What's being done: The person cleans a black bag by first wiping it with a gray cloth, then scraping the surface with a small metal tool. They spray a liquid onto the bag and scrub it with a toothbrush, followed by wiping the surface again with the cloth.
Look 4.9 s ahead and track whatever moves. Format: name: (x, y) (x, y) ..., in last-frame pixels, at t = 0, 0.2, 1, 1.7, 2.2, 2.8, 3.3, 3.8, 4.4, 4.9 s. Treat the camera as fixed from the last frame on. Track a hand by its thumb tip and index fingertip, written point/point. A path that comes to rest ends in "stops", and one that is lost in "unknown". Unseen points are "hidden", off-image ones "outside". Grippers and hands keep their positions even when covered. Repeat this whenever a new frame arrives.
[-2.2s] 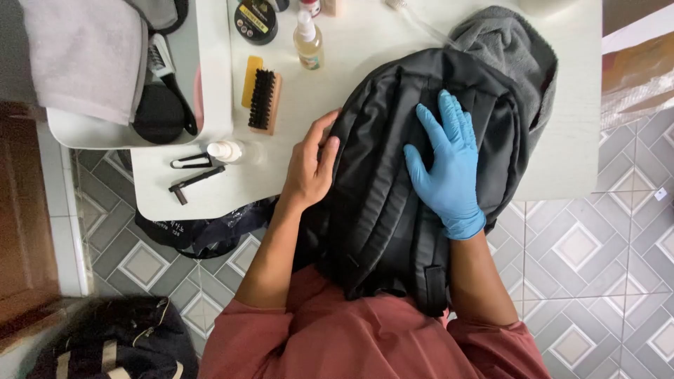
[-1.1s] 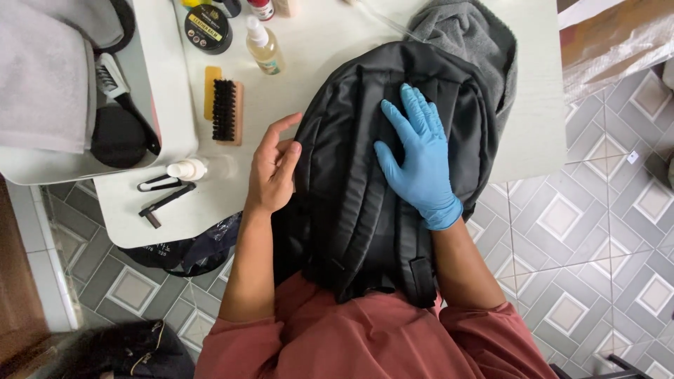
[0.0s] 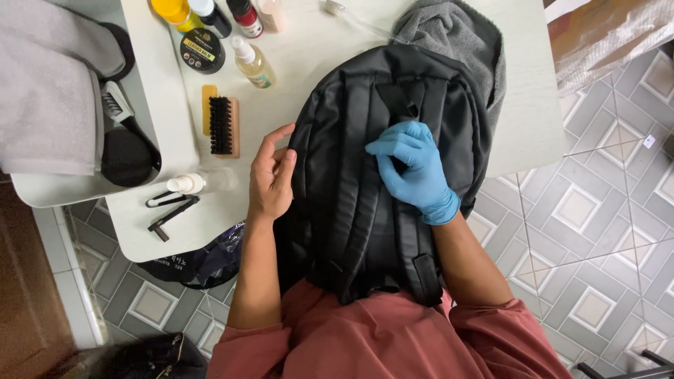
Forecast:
black backpack: (383, 171) (385, 172) (388, 176) (381, 187) (376, 197) (370, 204) (382, 179) (382, 175) (388, 189) (390, 182)
left hand: (287, 152)/(293, 130) (288, 152)/(294, 130) (291, 152)/(295, 132) (292, 151)/(296, 130) (278, 152)/(284, 135) (284, 163)/(284, 141) (282, 154)/(285, 135) (291, 154)/(256, 128) (276, 221)/(274, 195) (255, 185)/(264, 172)
right hand: (378, 153)/(368, 153) (398, 135)/(393, 117) (403, 137)/(398, 140) (419, 140)/(465, 96) (347, 244)/(369, 202) (331, 275)/(338, 227) (469, 162)/(519, 119) (382, 196)/(434, 124) (595, 147)/(596, 129) (577, 56)/(582, 61)

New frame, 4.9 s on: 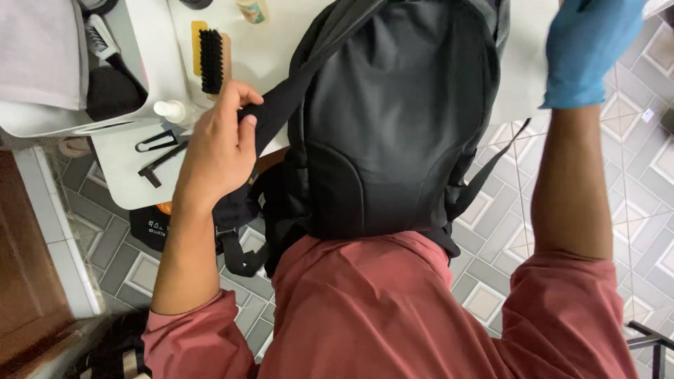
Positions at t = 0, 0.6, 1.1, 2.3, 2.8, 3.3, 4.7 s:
black backpack: (388, 124) (392, 123) (398, 135) (437, 278) (422, 166) (387, 123) (383, 106)
left hand: (246, 119)/(256, 104) (331, 89)/(324, 51) (300, 107)/(311, 85) (300, 254)/(407, 169) (314, 149)/(331, 140) (296, 59)/(284, 99) (381, 88)/(358, 38)
right hand: outside (453, 50)/(469, 3) (481, 75)/(503, 100) outside/(623, 368) (596, 104)/(555, 84) (509, 34)/outside (399, 43)/(399, 0)

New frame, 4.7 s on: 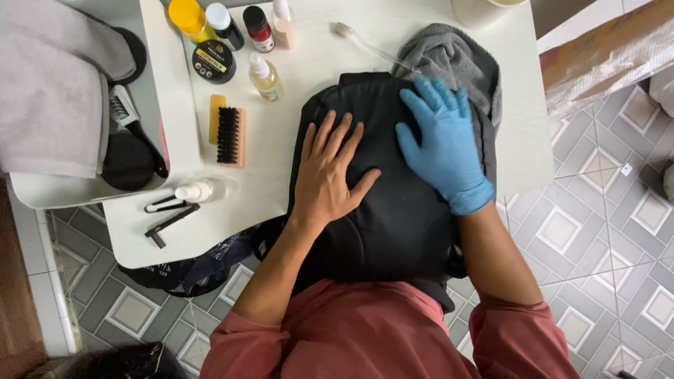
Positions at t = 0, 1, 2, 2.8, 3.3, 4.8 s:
black backpack: (384, 184) (392, 173) (392, 171) (403, 160) (377, 187) (386, 163)
black-handled thread snips: (168, 204) (168, 204) (168, 204) (173, 199) (379, 148) (410, 98)
left hand: (383, 172)/(363, 125) (361, 91)/(352, 79) (363, 97)/(353, 84) (374, 97)/(363, 78) (355, 99)/(344, 93) (373, 98)/(364, 90)
right hand: (400, 129)/(401, 93) (395, 129)/(396, 124) (214, 240)/(182, 248) (142, 229)/(139, 238) (431, 165)/(434, 176) (404, 109)/(412, 75)

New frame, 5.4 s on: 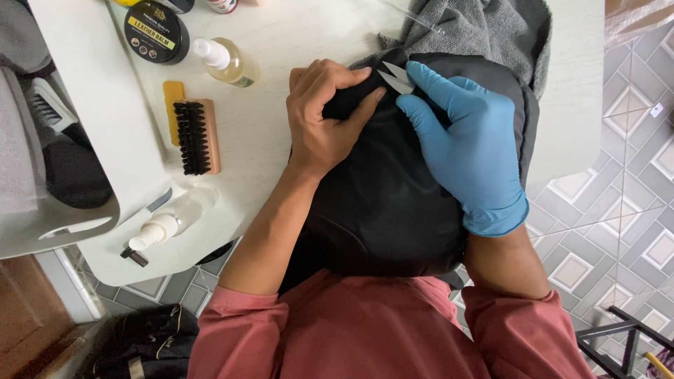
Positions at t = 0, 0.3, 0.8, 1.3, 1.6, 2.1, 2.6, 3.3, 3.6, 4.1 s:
black backpack: (392, 174) (392, 174) (389, 174) (400, 169) (400, 167) (408, 169) (408, 167) (414, 167) stops
black-handled thread snips: (411, 87) (407, 86) (409, 86) (465, 51) (451, 58) (446, 79) (438, 66) (432, 65) (447, 51) (438, 60)
left hand: (381, 89)/(369, 79) (383, 88)/(371, 81) (384, 89)/(372, 84) (381, 87)/(371, 77) (371, 88)/(355, 84) (373, 98)/(352, 92) (375, 97)/(357, 89) stops
right hand: (405, 98)/(414, 64) (402, 95)/(411, 65) (405, 96)/(414, 66) (452, 54)/(458, 20) (452, 65)/(456, 40) (445, 86)/(440, 58) (441, 69)/(437, 49) (432, 64)/(416, 48) (446, 44)/(436, 33) (441, 59)/(433, 39)

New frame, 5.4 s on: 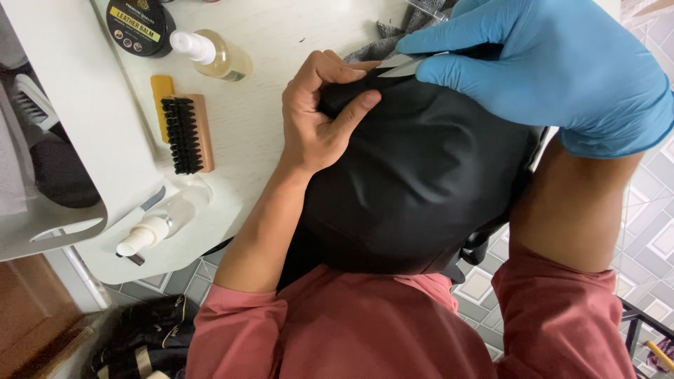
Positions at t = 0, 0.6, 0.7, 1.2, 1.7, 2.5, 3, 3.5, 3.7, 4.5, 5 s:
black backpack: (413, 171) (414, 169) (416, 169) (417, 171) (418, 175) (430, 178) (430, 180) (445, 190) (448, 191) (446, 196) (446, 200)
black-handled thread snips: (421, 63) (433, 50) (456, 43) (460, 71) (456, 73) (487, 49) (520, 65) (538, 145) (532, 167) (515, 173) (507, 178)
left hand: (374, 93)/(357, 83) (376, 92)/(356, 86) (378, 94)/(358, 88) (380, 102)/(359, 93) (382, 103)/(359, 95) (385, 124)/(360, 126) (392, 144)/(365, 148) (395, 204)/(388, 221) (398, 201)/(382, 232) (397, 206)/(382, 239) (397, 208)/(386, 242)
right hand: (410, 66)/(400, 49) (424, 47)/(409, 52) (457, 47)/(446, 21) (461, 75)/(452, 54) (462, 78)/(445, 57) (491, 49)/(474, 29) (504, 80)/(491, 40) (533, 162)/(525, 115) (532, 186)/(519, 132) (521, 194)/(504, 146) (519, 196)/(499, 158)

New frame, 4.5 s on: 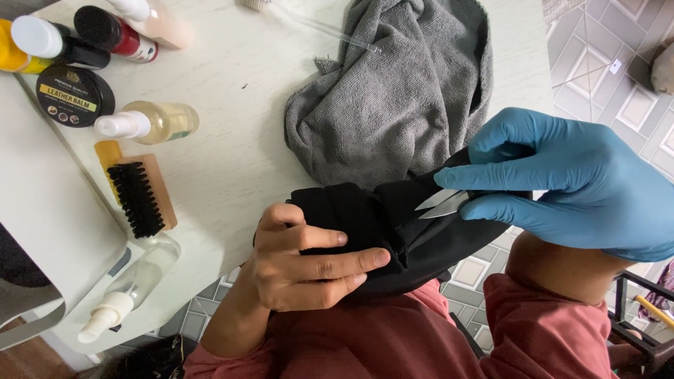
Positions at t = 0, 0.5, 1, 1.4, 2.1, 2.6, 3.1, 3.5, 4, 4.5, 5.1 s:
black backpack: (400, 232) (401, 236) (402, 240) (403, 242) (402, 243) (405, 241) (400, 244) (398, 238) (403, 237) (392, 253) (399, 316)
black-handled thread snips: (463, 198) (457, 204) (461, 209) (451, 213) (453, 214) (519, 175) (435, 165) (471, 198) (468, 241) (469, 244) (483, 296)
left hand: (354, 251)/(347, 283) (354, 253)/(351, 284) (356, 262)/(356, 287) (357, 261)/(357, 286) (356, 261)/(353, 288) (354, 266)/(354, 289) (356, 262)/(357, 280) (354, 268)/(344, 274) (358, 267)/(340, 260) (339, 258)/(339, 224) (362, 332)/(359, 322)
right hand: (472, 216)/(448, 174) (471, 218)/(445, 187) (469, 223)/(441, 185) (468, 228)/(433, 193) (469, 230)/(440, 195) (513, 197)/(499, 135) (424, 188)/(415, 135) (463, 219)/(464, 159) (458, 253)/(458, 202) (457, 259)/(452, 209) (475, 307)/(474, 259)

